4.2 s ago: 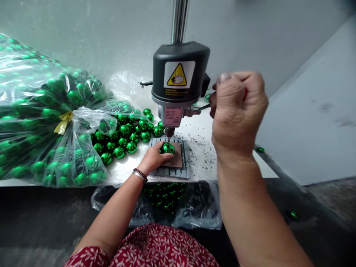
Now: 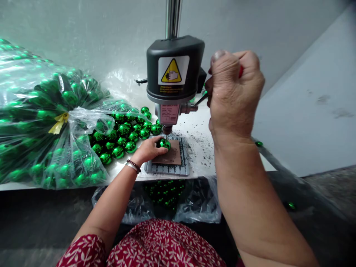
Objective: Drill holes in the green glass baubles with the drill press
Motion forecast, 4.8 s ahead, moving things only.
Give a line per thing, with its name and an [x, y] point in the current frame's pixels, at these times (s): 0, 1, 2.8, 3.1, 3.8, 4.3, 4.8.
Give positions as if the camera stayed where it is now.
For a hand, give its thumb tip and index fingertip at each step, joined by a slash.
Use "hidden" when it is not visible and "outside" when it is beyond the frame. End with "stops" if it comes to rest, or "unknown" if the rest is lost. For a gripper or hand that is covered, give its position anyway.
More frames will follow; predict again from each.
drill press feed lever with red knob: [207, 96] [204, 109] hidden [202, 97] [204, 98] [206, 100] [206, 101]
shiny green bauble: [164, 145] [167, 147] [168, 193] hidden hidden hidden hidden
shiny green bauble: [144, 134] [144, 134] [144, 134] [144, 133] [152, 140] [154, 142] [156, 146]
left hand: [166, 150]/[164, 138] [169, 155]/[167, 139] [161, 167]/[161, 152] [141, 138]/[144, 130] [152, 139]/[152, 135] [150, 138]/[158, 143] [154, 143]/[159, 143]
right hand: [219, 52]/[219, 75] [216, 95]/[211, 102] unknown

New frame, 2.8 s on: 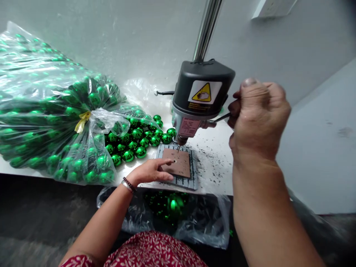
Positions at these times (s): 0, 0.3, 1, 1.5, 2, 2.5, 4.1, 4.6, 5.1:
drill press feed lever with red knob: hidden [228, 116] [230, 118] [233, 120] [233, 121] [235, 122] hidden hidden [226, 124]
shiny green bauble: [155, 142] [156, 140] [163, 148] [166, 150] [167, 154] [172, 157] [177, 158] stops
left hand: [171, 176]/[171, 161] [153, 144]/[156, 136] [164, 147]/[164, 143] [163, 145]/[170, 151] [166, 151]/[170, 151] [175, 157]/[175, 149] [180, 166]/[178, 150] stops

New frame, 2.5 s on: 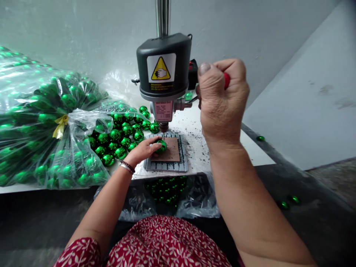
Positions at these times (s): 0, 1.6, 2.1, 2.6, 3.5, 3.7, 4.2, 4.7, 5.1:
shiny green bauble: [160, 146] [164, 146] [164, 146] [164, 146] [158, 171] [158, 175] hidden hidden hidden
left hand: [162, 145]/[162, 137] [169, 153]/[166, 138] [169, 153]/[166, 138] [169, 154]/[166, 139] [164, 184]/[165, 159] [164, 185]/[166, 162] [158, 132]/[159, 124] [155, 128]/[152, 119] [152, 138]/[156, 139]

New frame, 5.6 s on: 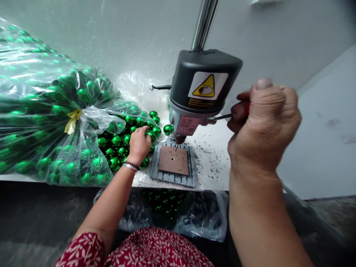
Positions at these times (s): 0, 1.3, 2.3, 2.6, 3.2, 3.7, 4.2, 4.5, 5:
drill press feed lever with red knob: [230, 116] [232, 117] [235, 118] [237, 118] [240, 117] [229, 105] [227, 109] [235, 111] [230, 121]
shiny green bauble: [149, 136] [161, 147] [162, 157] [166, 156] [170, 156] [172, 154] [175, 155] stops
left hand: [148, 136]/[149, 129] [157, 143]/[163, 147] [164, 156]/[161, 147] [169, 155]/[168, 150] [174, 159]/[171, 149] [176, 159]/[171, 146] [180, 162]/[174, 146] stops
right hand: [268, 80]/[246, 103] [266, 82]/[249, 103] [271, 81]/[252, 104] [272, 80]/[253, 103] [262, 78]/[258, 102] [252, 48]/[248, 73] [251, 49]/[253, 77] [265, 63]/[256, 95] unknown

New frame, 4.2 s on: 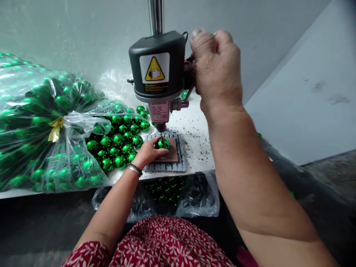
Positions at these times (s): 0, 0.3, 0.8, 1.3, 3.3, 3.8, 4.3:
drill press feed lever with red knob: [190, 90] [192, 91] [190, 102] [188, 112] [192, 75] [194, 74] [193, 79]
shiny green bauble: [154, 123] [154, 123] [154, 123] [154, 123] [154, 123] [153, 132] [150, 144]
left hand: [167, 151]/[162, 137] [167, 152]/[162, 138] [167, 152]/[162, 137] [168, 152]/[162, 138] [149, 126]/[153, 121] unknown
right hand: [193, 28]/[203, 55] [200, 39]/[204, 72] unknown

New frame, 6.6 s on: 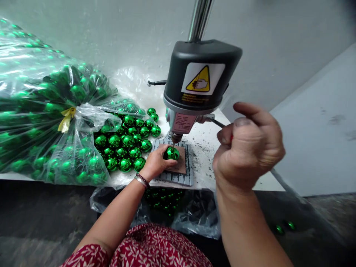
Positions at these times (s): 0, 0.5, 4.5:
drill press feed lever with red knob: [221, 125] [215, 133] hidden
shiny green bauble: [151, 113] [151, 113] [146, 98]
left hand: [176, 162]/[173, 148] [176, 163]/[172, 146] [140, 85]/[142, 90]
right hand: [241, 122]/[232, 108] [224, 142]/[223, 131] unknown

